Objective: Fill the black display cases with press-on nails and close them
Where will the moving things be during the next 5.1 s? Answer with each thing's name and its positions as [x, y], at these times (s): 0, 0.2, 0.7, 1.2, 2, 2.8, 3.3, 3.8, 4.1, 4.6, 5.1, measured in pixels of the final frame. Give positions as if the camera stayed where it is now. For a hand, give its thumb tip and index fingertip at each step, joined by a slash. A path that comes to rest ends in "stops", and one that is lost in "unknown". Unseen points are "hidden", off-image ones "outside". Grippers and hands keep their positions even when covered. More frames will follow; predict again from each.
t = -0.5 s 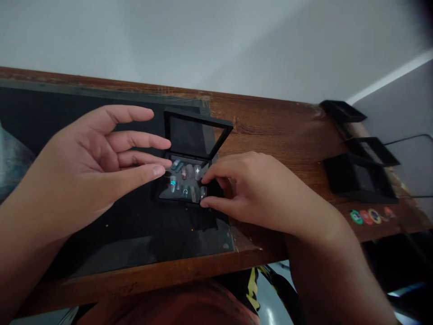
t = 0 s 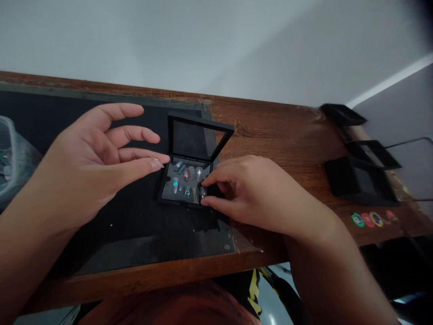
black hinged display case: [190, 166] [190, 166] [190, 166] [190, 166] [190, 166] [190, 166] [190, 166] [192, 166] [189, 166] [185, 171] [179, 189]
silver patterned press-on nail: [203, 191] [204, 190] [204, 190] [201, 200] stops
left hand: [169, 157]/[146, 115] [163, 165]/[140, 114] [146, 161]/[129, 106] [145, 153]/[125, 109] [141, 133]/[120, 113] unknown
right hand: [207, 196]/[205, 191] [207, 195]/[204, 190] [207, 195]/[202, 186] [201, 187]/[202, 180] [197, 188]/[197, 185] [198, 184]/[201, 181] unknown

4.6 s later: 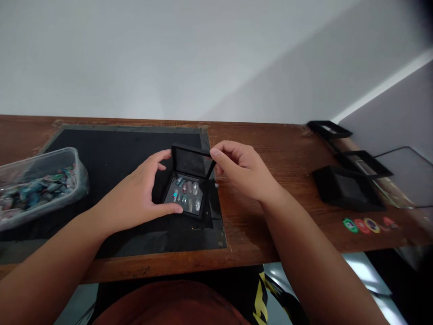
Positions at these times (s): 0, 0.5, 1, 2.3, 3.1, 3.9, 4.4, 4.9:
black hinged display case: [188, 182] [183, 197] [185, 204] [192, 210] [193, 207] [203, 196] outside outside
left hand: [184, 207]/[171, 151] [182, 222]/[171, 146] [176, 230]/[179, 161] [191, 245]/[191, 172] [186, 235]/[192, 168] [191, 226]/[193, 167] outside outside
right hand: [207, 150]/[212, 164] [201, 192]/[211, 191] [207, 225]/[209, 226] [213, 233]/[216, 237] [221, 153]/[241, 163] [212, 156]/[219, 164] [205, 162]/[213, 166] [203, 165]/[209, 170]

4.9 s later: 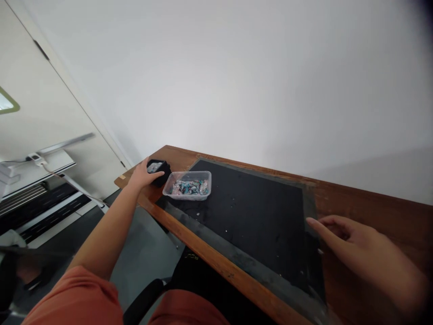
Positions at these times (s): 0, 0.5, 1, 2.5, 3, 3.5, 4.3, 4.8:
black hinged display case: [156, 168] [158, 165] [154, 167] hidden hidden hidden hidden [194, 166]
black hinged display case: hidden hidden hidden hidden hidden hidden [303, 190] [270, 209]
right hand: [307, 218]/[311, 228] [309, 215]/[314, 227] [315, 214]/[317, 222] [369, 200]/[376, 197] outside unknown

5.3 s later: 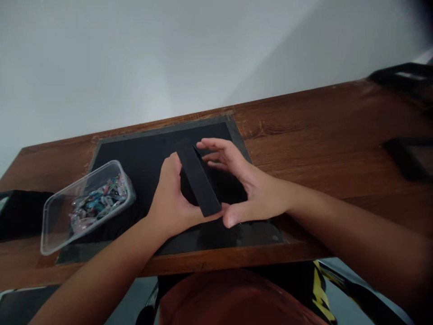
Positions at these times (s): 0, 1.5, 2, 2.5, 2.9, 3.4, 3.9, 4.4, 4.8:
black hinged display case: [199, 179] [208, 190] [210, 188] [217, 177] [242, 153] [231, 174] [225, 179] stops
left hand: [231, 205]/[199, 158] [226, 210]/[206, 175] [222, 218]/[213, 178] unknown
right hand: [214, 230]/[194, 145] [231, 220]/[193, 159] [240, 198]/[198, 153] [241, 124]/[238, 137] [242, 119]/[249, 131] [225, 148]/[232, 155] [218, 153]/[224, 162] [217, 155]/[223, 164] [216, 154]/[223, 166]

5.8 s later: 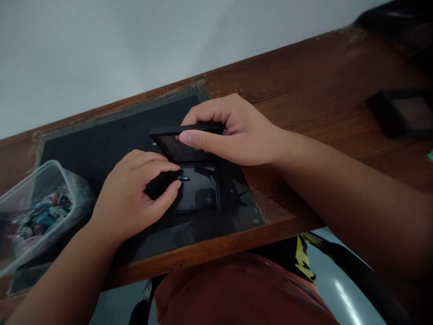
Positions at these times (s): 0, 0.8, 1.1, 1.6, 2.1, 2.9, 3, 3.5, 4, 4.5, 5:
black hinged display case: [192, 169] [192, 169] [192, 168] [192, 168] [194, 160] [193, 165] stops
gray-blue press-on nail: [154, 144] [154, 144] [154, 144] [154, 144] [154, 144] hidden hidden hidden [159, 172] [158, 174] [155, 182]
left hand: [176, 178]/[178, 170] [172, 178]/[189, 180] [193, 189]/[185, 173] [186, 182]/[185, 169] [156, 152]/[153, 138] [160, 151]/[162, 142] [161, 150]/[163, 143] [157, 160]/[157, 160] [160, 178]/[167, 168] [161, 177]/[161, 168] [157, 185]/[161, 175]
right hand: [179, 133]/[190, 147] [178, 132]/[192, 148] [179, 132]/[192, 147] [176, 133]/[194, 145] [179, 126]/[197, 137] [177, 141]/[185, 142] [178, 141]/[184, 142] [180, 132]/[187, 140] stops

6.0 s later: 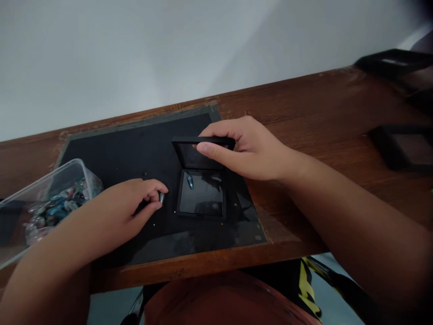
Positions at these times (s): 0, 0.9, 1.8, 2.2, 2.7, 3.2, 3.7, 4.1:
black hinged display case: [202, 175] [202, 176] [202, 175] [201, 179] [200, 181] stops
teal patterned press-on nail: [190, 181] [190, 181] [190, 181] [190, 181] [190, 181] [190, 181] [185, 189] [186, 190]
gray-blue press-on nail: [162, 198] [160, 197] [164, 190] [195, 187] [192, 187] [190, 188] stops
left hand: [160, 199]/[165, 199] [164, 199]/[159, 195] [161, 197]/[161, 187] [193, 194]/[191, 184] [191, 193]/[187, 185] [188, 195]/[182, 184] stops
right hand: [194, 149]/[201, 155] [195, 147]/[200, 154] [196, 147]/[200, 155] [192, 152]/[196, 160] [191, 156]/[195, 163] [191, 155]/[195, 162] [190, 156]/[194, 163] [192, 159]/[195, 161]

